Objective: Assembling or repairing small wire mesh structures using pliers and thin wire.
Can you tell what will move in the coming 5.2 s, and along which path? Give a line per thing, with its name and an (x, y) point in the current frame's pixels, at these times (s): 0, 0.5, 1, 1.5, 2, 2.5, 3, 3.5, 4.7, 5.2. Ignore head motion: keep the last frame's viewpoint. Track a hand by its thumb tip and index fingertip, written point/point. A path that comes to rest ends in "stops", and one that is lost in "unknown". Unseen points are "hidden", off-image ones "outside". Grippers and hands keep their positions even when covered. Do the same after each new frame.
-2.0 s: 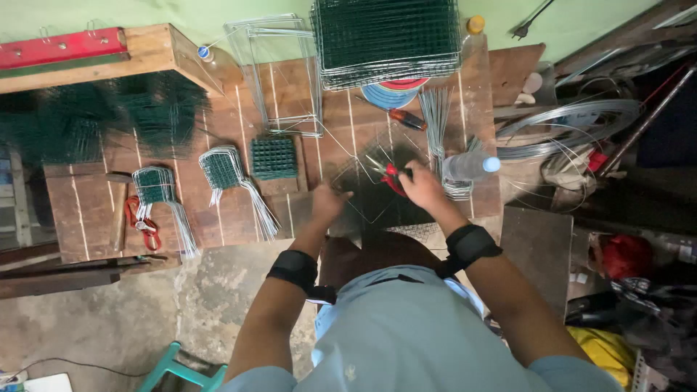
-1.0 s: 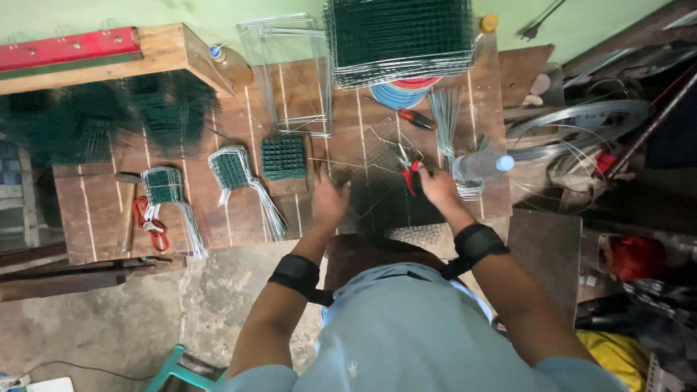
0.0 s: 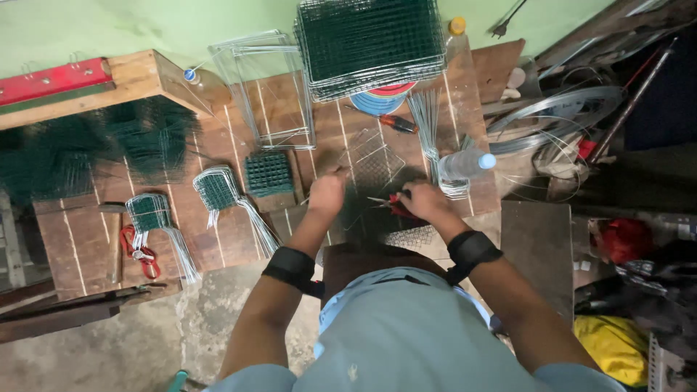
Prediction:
red-handled pliers: (393, 203) (390, 208) (390, 208) (390, 208) (390, 208) (390, 208) (390, 208) (390, 208) (409, 187) (406, 180)
bent silver wire piece: (365, 157) (362, 182) (365, 187) (372, 203) (357, 210) (254, 239) (224, 197) (225, 195) hidden hidden
left hand: (340, 182)/(342, 182) (341, 199)/(346, 194) (347, 208)/(342, 192) (344, 200)/(336, 185) (331, 210)/(331, 204) (248, 237)/(250, 233) (205, 208)/(207, 204) (205, 204)/(197, 200) (341, 202)/(323, 194) (338, 194)/(326, 192)
right hand: (397, 195)/(406, 189) (398, 151)/(386, 163) (395, 169)/(390, 163) (382, 182)/(376, 180) (359, 194)/(352, 193) (348, 195)/(347, 189) (346, 190)/(346, 185) (356, 180)/(355, 175) (404, 194)/(414, 175) (398, 192)/(407, 177)

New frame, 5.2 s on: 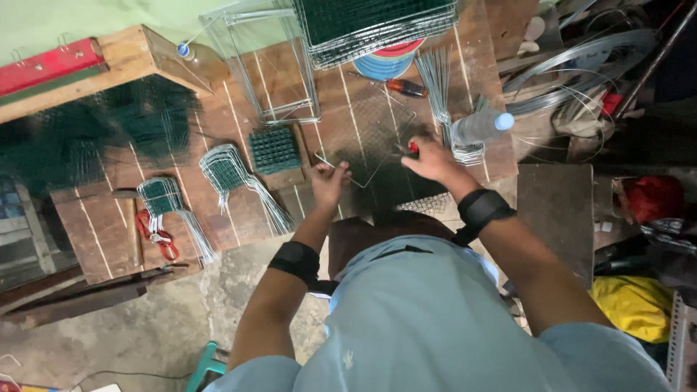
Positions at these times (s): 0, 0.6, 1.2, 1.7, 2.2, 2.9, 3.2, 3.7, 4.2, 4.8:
red-handled pliers: (412, 149) (409, 159) (402, 179) (422, 149) (431, 125) (374, 143) (380, 139) (414, 122) (408, 120) (416, 118)
rectangular wire frame with green mesh: (367, 138) (343, 150) (338, 141) (345, 149) (349, 150) (349, 178) (348, 166) (342, 143) (342, 141) (347, 139)
left hand: (341, 167)/(329, 166) (315, 157)/(305, 142) (300, 170)/(294, 154) (289, 176)/(286, 159) (287, 175)/(286, 161) (311, 161)/(305, 147) (308, 156)/(300, 140) (292, 150)/(281, 126) (287, 142)/(293, 133) (281, 137)/(295, 133)
right hand: (404, 162)/(413, 145) (407, 175)/(408, 150) (396, 191)/(397, 180) (401, 154)/(409, 144) (408, 126)/(416, 119) (354, 161)/(370, 149) (355, 154)/(371, 147) (382, 131)/(394, 123) (384, 123)/(383, 124) (391, 124)/(391, 122)

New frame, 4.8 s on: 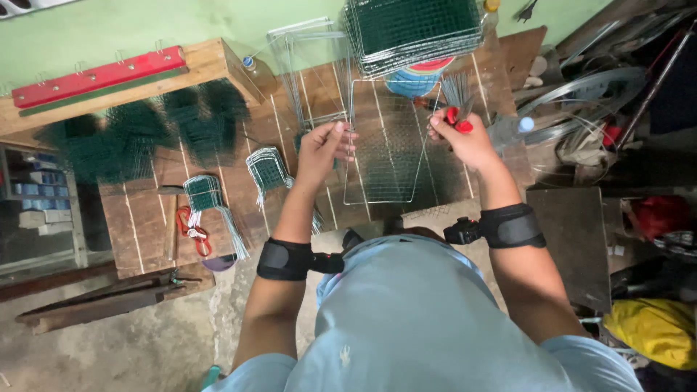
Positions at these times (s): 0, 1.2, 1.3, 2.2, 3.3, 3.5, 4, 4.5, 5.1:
red-handled pliers: (456, 118) (457, 110) (451, 116) (467, 100) (492, 108) (486, 108) (476, 89) (458, 94) (451, 106)
rectangular wire frame with green mesh: (389, 139) (367, 109) (367, 103) (391, 79) (382, 53) (387, 48) (389, 38) (387, 48) (391, 64)
left hand: (338, 126)/(348, 126) (330, 141)/(334, 132) (324, 134)/(328, 125) (345, 125)/(349, 116) (341, 128)/(343, 117) (339, 124)/(341, 111) (338, 111)/(340, 100) (338, 116)/(340, 103) (339, 122)/(342, 113)
right hand: (435, 121)/(434, 120) (437, 106)/(428, 103) (430, 116)/(422, 111) (444, 94)/(446, 95) (454, 97)/(447, 93) (443, 102)/(444, 97) (441, 80)/(438, 85) (434, 87)/(432, 92) (430, 108)/(428, 110)

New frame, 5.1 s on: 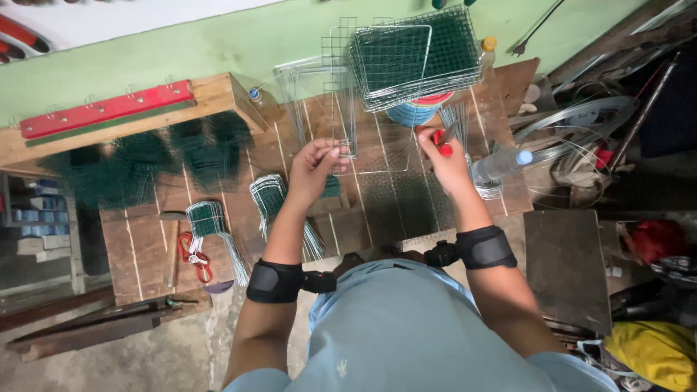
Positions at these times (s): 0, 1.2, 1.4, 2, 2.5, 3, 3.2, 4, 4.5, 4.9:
red-handled pliers: (442, 140) (397, 157) (388, 167) (401, 188) stops
rectangular wire frame with green mesh: (384, 98) (346, 141) (344, 138) (329, 146) (359, 162) (356, 93) (334, 110) (366, 179) (368, 113) (365, 92)
left hand: (335, 152)/(337, 143) (285, 174)/(293, 166) (283, 176)/(291, 169) (253, 167)/(250, 155) (283, 156)/(280, 142) (292, 160)/(285, 132) (298, 145)/(299, 135) (335, 181)/(339, 170) (304, 167)/(251, 150) (316, 161)/(294, 136)
right hand: (422, 139)/(420, 139) (393, 169)/(400, 156) (389, 181)/(397, 169) (397, 146)/(406, 137) (415, 121)/(410, 111) (450, 115)/(452, 105) (413, 147)/(415, 117) (415, 132)/(411, 130) (463, 111)/(457, 107) (455, 117)/(451, 110)

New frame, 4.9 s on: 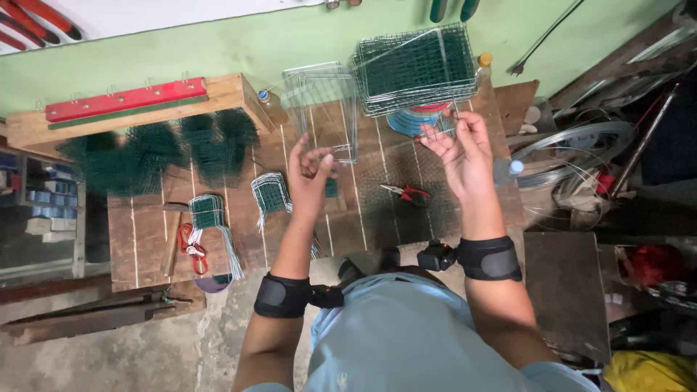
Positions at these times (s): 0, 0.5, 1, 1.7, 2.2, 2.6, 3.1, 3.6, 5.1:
rectangular wire frame with green mesh: (379, 96) (371, 99) (370, 102) (371, 104) (365, 111) (361, 116) (351, 121) (347, 124) (389, 99)
left hand: (328, 160)/(309, 135) (323, 156)/(314, 143) (321, 159)/(312, 148) (322, 162)/(314, 151) (312, 165)/(306, 155) (300, 163)/(293, 152) (298, 173)/(293, 162) (288, 173)/(281, 158) (329, 145)/(323, 133)
right hand: (463, 123)/(460, 117) (478, 124)/(461, 123) (462, 128)/(459, 124) (450, 128)/(453, 119) (441, 137)/(440, 132) (431, 149)/(428, 147) (433, 151)/(428, 145) (437, 152)/(431, 152) (467, 126)/(468, 120)

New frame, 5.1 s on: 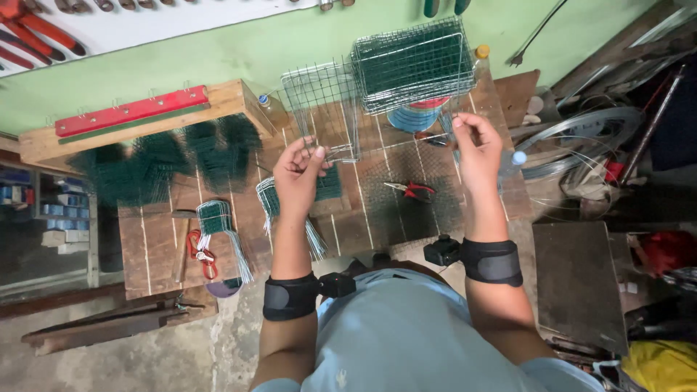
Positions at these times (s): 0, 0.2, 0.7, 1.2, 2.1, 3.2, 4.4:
rectangular wire frame with green mesh: (376, 101) (373, 104) (358, 125) (341, 136) (346, 113) (350, 119) (355, 128)
left hand: (318, 151)/(312, 139) (313, 146)/(318, 144) (295, 157)/(293, 149) (282, 167)/(279, 159) (285, 144)/(285, 139) (288, 144)/(286, 136) (291, 152)/(290, 145)
right hand: (456, 123)/(457, 118) (461, 121)/(457, 119) (454, 131)/(444, 130) (436, 128)/(428, 133) (428, 117)/(427, 112) (434, 125)/(429, 125) (440, 118)/(439, 111)

